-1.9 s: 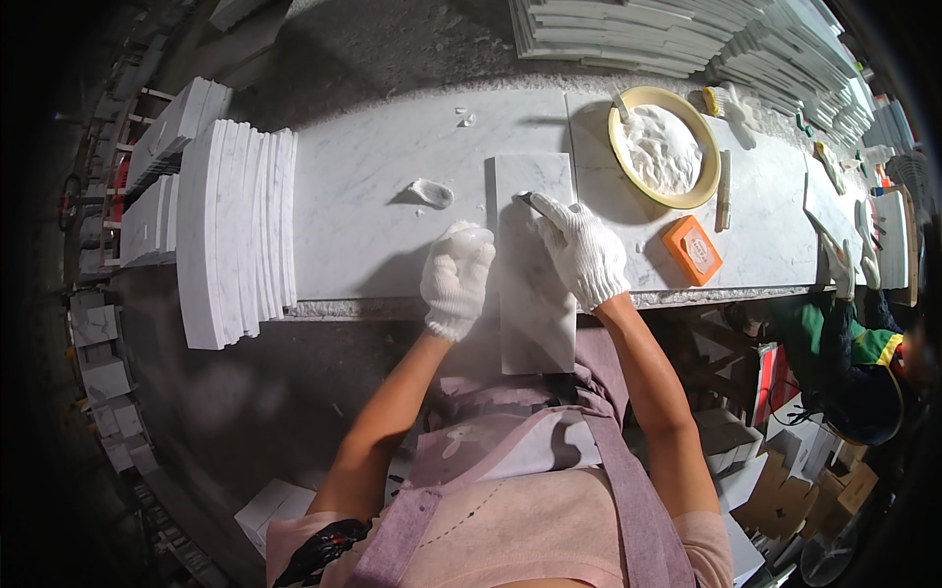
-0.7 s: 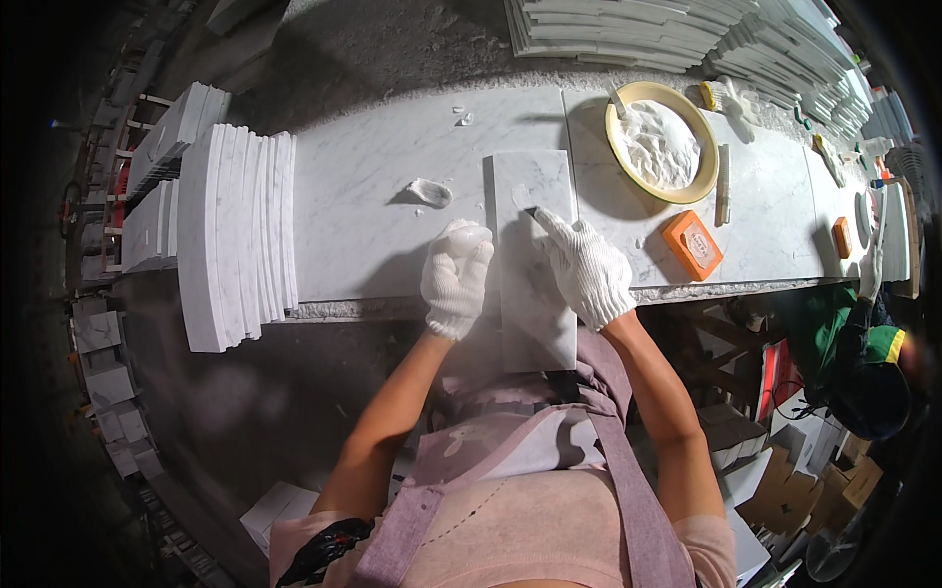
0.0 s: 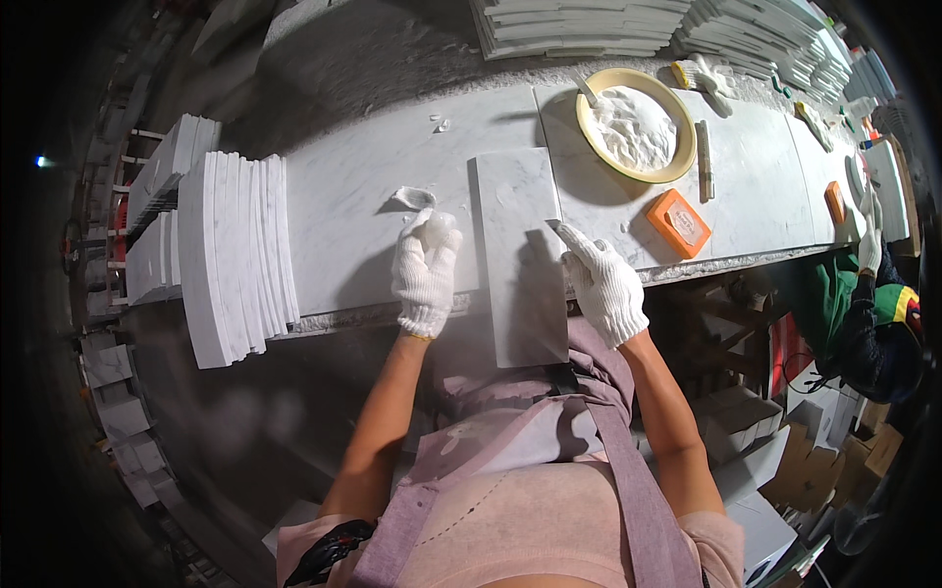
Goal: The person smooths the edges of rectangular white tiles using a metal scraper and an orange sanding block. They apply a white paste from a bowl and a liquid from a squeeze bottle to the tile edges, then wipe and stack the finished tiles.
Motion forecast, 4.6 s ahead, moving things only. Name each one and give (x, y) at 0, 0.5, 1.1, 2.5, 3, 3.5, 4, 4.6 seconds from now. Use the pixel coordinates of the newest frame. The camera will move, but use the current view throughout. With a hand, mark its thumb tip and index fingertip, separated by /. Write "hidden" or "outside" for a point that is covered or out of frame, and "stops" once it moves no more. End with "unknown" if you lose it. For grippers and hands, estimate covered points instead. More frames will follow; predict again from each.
metal scraper blade: (556, 226) (562, 186) stops
small squeeze bottle with red label: (437, 228) (451, 209) (466, 207) stops
left hand: (453, 235)/(431, 216) (446, 224)/(440, 194) (455, 222)/(454, 191) stops
right hand: (570, 257)/(556, 223) (576, 226)/(569, 194) stops

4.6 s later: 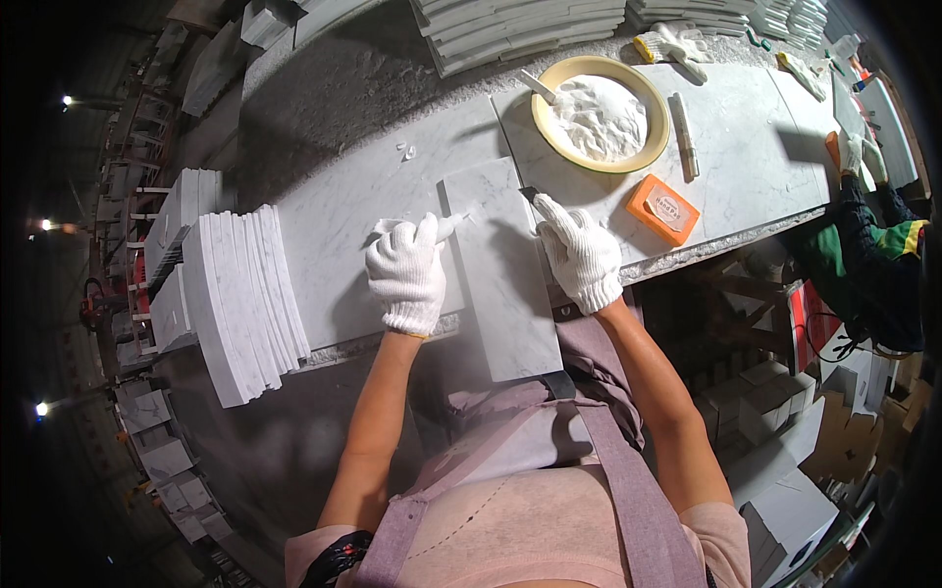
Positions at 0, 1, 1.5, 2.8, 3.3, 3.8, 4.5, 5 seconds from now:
metal scraper blade: (530, 194) (530, 195) (531, 194) hidden hidden hidden (764, 184) (711, 244)
small squeeze bottle with red label: (440, 229) (442, 235) (438, 236) (360, 185) stops
left hand: (432, 248)/(429, 219) (431, 251)/(432, 224) (434, 250)/(431, 224) (380, 191)/(359, 186) (365, 229)/(334, 219) (452, 250)/(447, 236) (457, 262)/(460, 242) (472, 247)/(445, 212)
right hand: (545, 231)/(540, 200) (546, 229)/(539, 200) (549, 233)/(543, 200) (518, 247)/(524, 205) (564, 272)/(574, 229) (561, 279)/(567, 242) (761, 223)/(747, 202) (640, 357)/(627, 342)

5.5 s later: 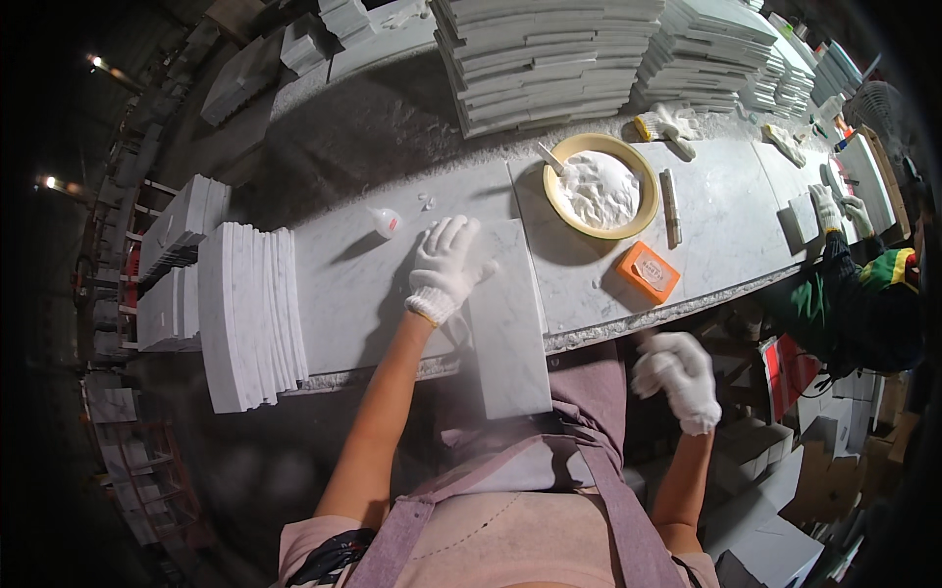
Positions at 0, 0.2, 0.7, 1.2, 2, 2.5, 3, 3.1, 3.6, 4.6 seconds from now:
metal scraper blade: (645, 341) (657, 329) (686, 300) (687, 297) (770, 311) hidden hidden hidden hidden hidden
left hand: (493, 272)/(475, 226) (489, 286)/(477, 246) (488, 368)/(471, 312) (428, 296)/(426, 288) (406, 271)/(394, 251) (299, 246)/(334, 236) unknown
right hand: (662, 354)/(656, 344) (768, 328)/(761, 309) (685, 316)/(672, 313) (684, 313)/(670, 311) (763, 329)/(746, 317) unknown

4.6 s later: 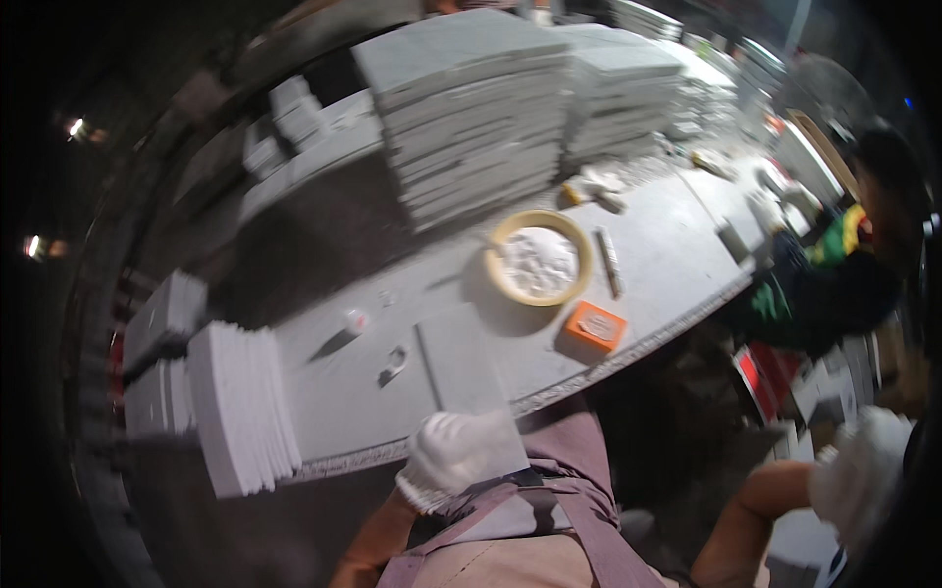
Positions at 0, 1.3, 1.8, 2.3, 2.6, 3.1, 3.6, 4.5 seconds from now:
metal scraper blade: hidden (561, 397) (564, 392) (570, 384) (568, 388) (558, 377) (534, 346) (448, 331)
left hand: (492, 436)/(489, 422) (468, 367)/(445, 330) (459, 373)/(441, 337) (466, 382)/(445, 348) (434, 365)/(414, 339) (464, 350)/(447, 315) (510, 421)/(505, 383) (463, 415)/(458, 398)
right hand: (866, 459)/(873, 423) (564, 410)/(555, 414) (567, 404)/(558, 411) (571, 397)/(562, 404) (566, 398)/(560, 399) (557, 401)/(551, 392) (540, 368)/(542, 343) (477, 344)/(456, 323)

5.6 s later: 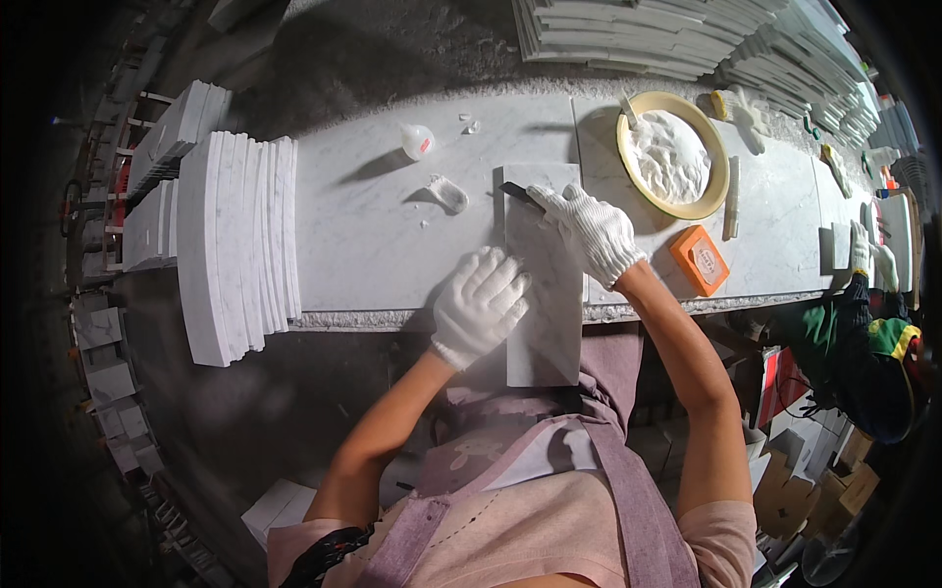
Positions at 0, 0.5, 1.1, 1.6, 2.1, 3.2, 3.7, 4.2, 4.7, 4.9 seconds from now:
metal scraper blade: (523, 196) (529, 200) (633, 294) (649, 309) (636, 312) (629, 315) (621, 317) (550, 310) (551, 311) (556, 316)
small curled white scrap: (447, 194) (447, 194) (447, 194) (447, 194) (447, 194) (454, 188) (534, 235) (537, 225) (533, 211) (508, 226)
left hand: (519, 300)/(520, 278) (518, 300)/(520, 278) (521, 298)/(523, 283) (526, 277)/(519, 239) (558, 249)/(548, 208) (440, 184)/(435, 170) (514, 239)/(515, 224) (518, 222)/(535, 216) (511, 220)/(526, 215) (488, 232)/(501, 226)
right hand: (556, 220)/(536, 189) (572, 223)/(535, 196) (643, 320)/(644, 294) (649, 341)/(636, 329) (634, 339)/(623, 332) (628, 342)/(615, 337) (617, 343)/(608, 337) (565, 332)/(563, 310) (565, 334)/(561, 315) (575, 338)/(568, 320)

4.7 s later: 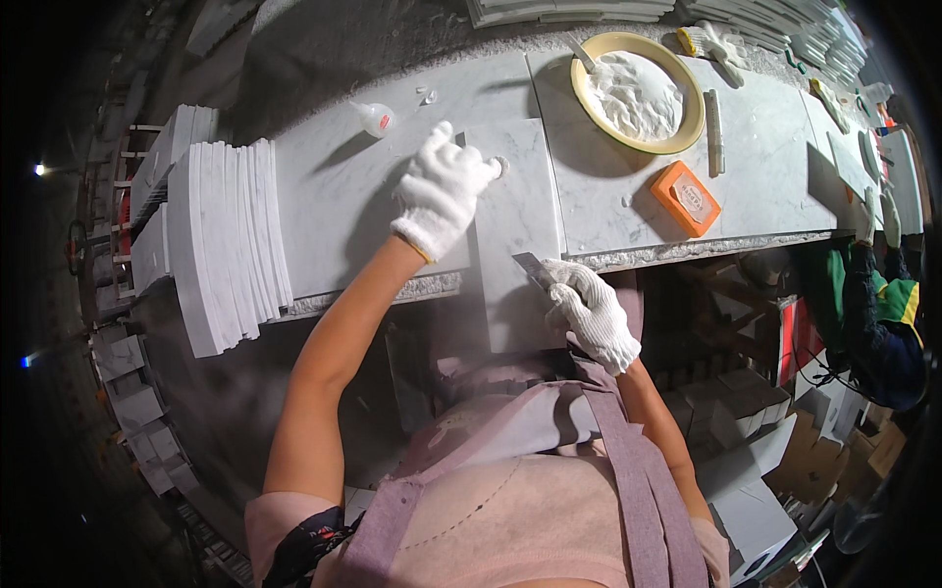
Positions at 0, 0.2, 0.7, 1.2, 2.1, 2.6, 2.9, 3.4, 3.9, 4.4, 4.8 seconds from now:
white rectangular marble tile: (517, 235) (517, 235) (517, 235) (493, 237) (491, 263) (496, 264) (493, 266) (482, 265) (476, 264) (561, 267) (608, 229)
metal scraper blade: (533, 269) (539, 274) (603, 286) (593, 279) (575, 265) (606, 239) (609, 237) (676, 125) (668, 127) stops
small curled white scrap: (497, 168) (476, 187) (421, 160) (415, 172) stops
orange sanding block: (684, 198) (684, 198) (684, 198) (684, 198) (684, 198) (684, 198) (684, 198) (684, 198) (681, 188) (690, 322) (693, 321)
left hand: (477, 181)/(493, 174) (457, 195)/(470, 189) (432, 182)/(423, 172) (455, 300)/(438, 293) (440, 310)/(426, 316) (442, 315)/(426, 322) (441, 316)/(424, 314) (433, 301)/(425, 308) (426, 289)/(422, 306) (501, 249)/(459, 267) (598, 190)/(551, 182)
right hand: (547, 290)/(543, 272) (558, 294)/(551, 276) (606, 306)/(593, 298) (507, 335)/(502, 337) (576, 290)/(570, 291) (595, 264)/(588, 269) (607, 258)/(601, 260) (698, 144)/(695, 131) (667, 209)/(706, 164) (707, 336)/(674, 283) (700, 331)/(672, 300)

